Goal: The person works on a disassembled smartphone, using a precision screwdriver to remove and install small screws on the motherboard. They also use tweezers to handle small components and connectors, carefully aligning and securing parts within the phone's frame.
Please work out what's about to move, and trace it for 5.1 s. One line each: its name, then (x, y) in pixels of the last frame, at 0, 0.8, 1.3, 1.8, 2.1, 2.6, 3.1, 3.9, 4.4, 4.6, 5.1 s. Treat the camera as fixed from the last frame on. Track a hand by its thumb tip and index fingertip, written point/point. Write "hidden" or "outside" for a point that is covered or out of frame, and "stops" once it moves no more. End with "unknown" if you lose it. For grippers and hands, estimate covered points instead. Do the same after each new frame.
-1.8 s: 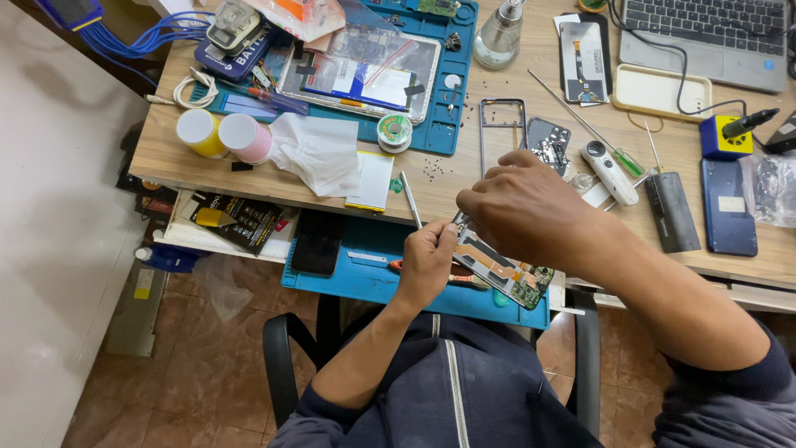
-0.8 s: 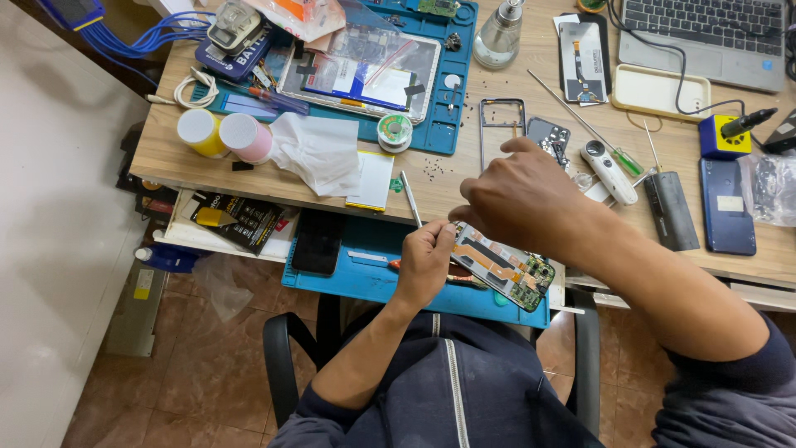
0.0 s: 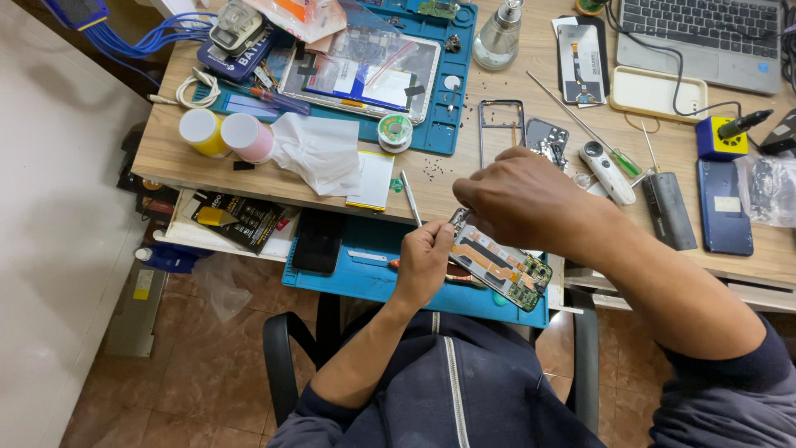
disassembled smartphone with exposed circuit boards: (495, 263) (494, 264) (486, 257) (459, 280) (458, 280) (452, 280) (438, 283) (476, 290) stops
precision screwdriver with red cap: hidden hidden (503, 191) (471, 207) (467, 207) (462, 209) (443, 208) stops
slim silver pen-shaped tool: (412, 199) (412, 199) (412, 199) (412, 199) (412, 199) (412, 199) (402, 182) (470, 214) (462, 214) (461, 215) (451, 219)
left hand: (446, 228)/(462, 231) (441, 226)/(458, 229) (438, 222)/(438, 248) (411, 243)/(428, 246) (411, 243)/(428, 245) (405, 243)/(421, 246) (390, 246)/(406, 248) (430, 246)/(445, 254) stops
right hand: (467, 222)/(478, 213) (468, 216)/(481, 208) (495, 197)/(508, 193) (479, 213)/(479, 202) (478, 213)/(478, 206) (468, 210)/(467, 197) (411, 210)/(408, 184) (466, 224)/(458, 214) (457, 225)/(453, 213) (457, 225)/(452, 212) (448, 229)/(444, 217)

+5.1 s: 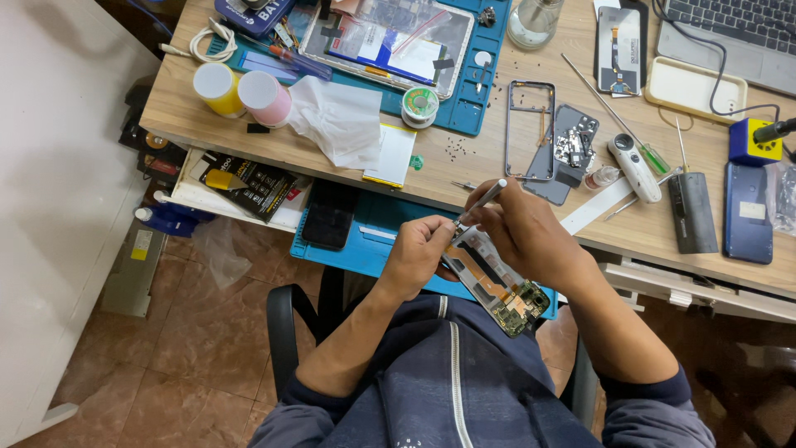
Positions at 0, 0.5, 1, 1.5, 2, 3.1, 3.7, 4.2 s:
right hand: (477, 212)/(474, 199) (476, 220)/(478, 209) (468, 217)/(481, 213) (473, 213)/(476, 177) (474, 213)/(476, 191) (470, 212)/(486, 184) (473, 216)/(485, 187) (478, 215)/(485, 193)

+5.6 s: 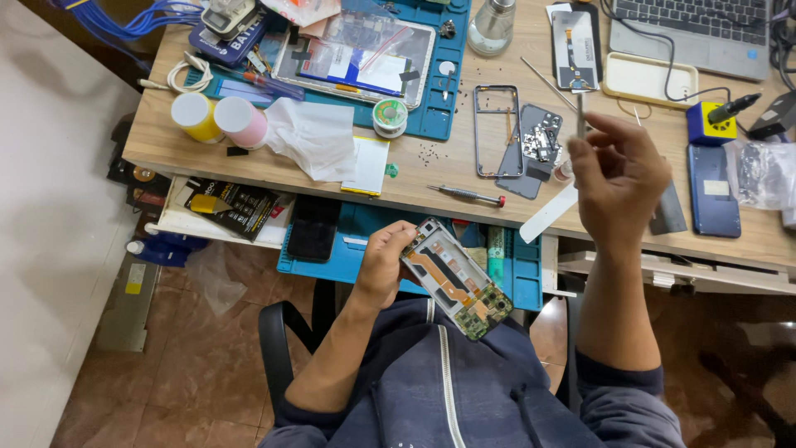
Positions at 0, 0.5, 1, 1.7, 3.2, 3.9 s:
disassembled smartphone with exposed circuit boards: (454, 277) (443, 278) (454, 269) (439, 275) (463, 256) (418, 259)
slim silver pen-shaped tool: (581, 122) (483, 135) (486, 151) stops
left hand: (412, 227)/(415, 245) (399, 227)/(411, 236) (408, 219)/(418, 231) (401, 216)/(397, 246) (448, 248)/(452, 223) (418, 253)/(418, 227)
right hand: (575, 137)/(589, 122) (488, 152)/(488, 139) (460, 245)/(446, 212) (453, 222)/(452, 203) (486, 240)/(473, 225) (477, 187)/(473, 191)

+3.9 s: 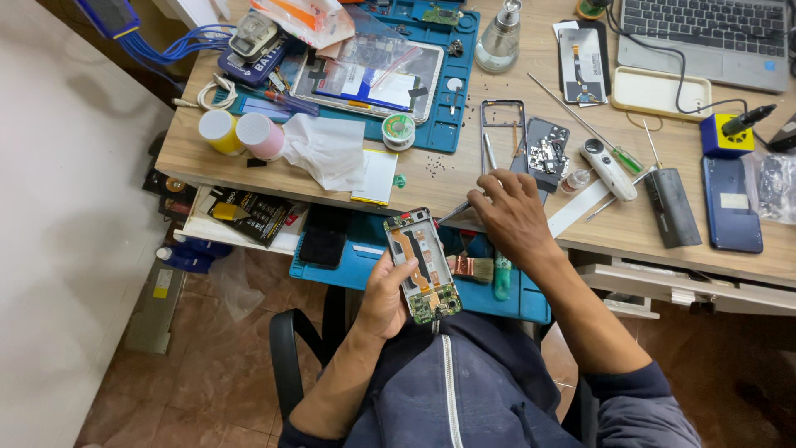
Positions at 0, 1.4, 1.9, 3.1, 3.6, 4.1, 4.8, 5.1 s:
disassembled smartphone with exposed circuit boards: (422, 265) (451, 291) (451, 306) (485, 224) (483, 226) (485, 207) (479, 211) (478, 211)
precision screwdriver with red cap: (459, 209) (430, 191) stops
left hand: (421, 259)/(422, 235) (456, 280)/(457, 244) (437, 249)/(458, 232) (483, 174)/(501, 160) (481, 173)/(498, 165) (473, 172)/(487, 154) stops
right hand: (482, 197)/(478, 201) (482, 252)/(474, 227) (476, 258)/(467, 237) (499, 181)/(497, 171) (495, 184)/(497, 177) (490, 169)/(491, 161) (484, 174)/(485, 169) (485, 177)/(486, 176)

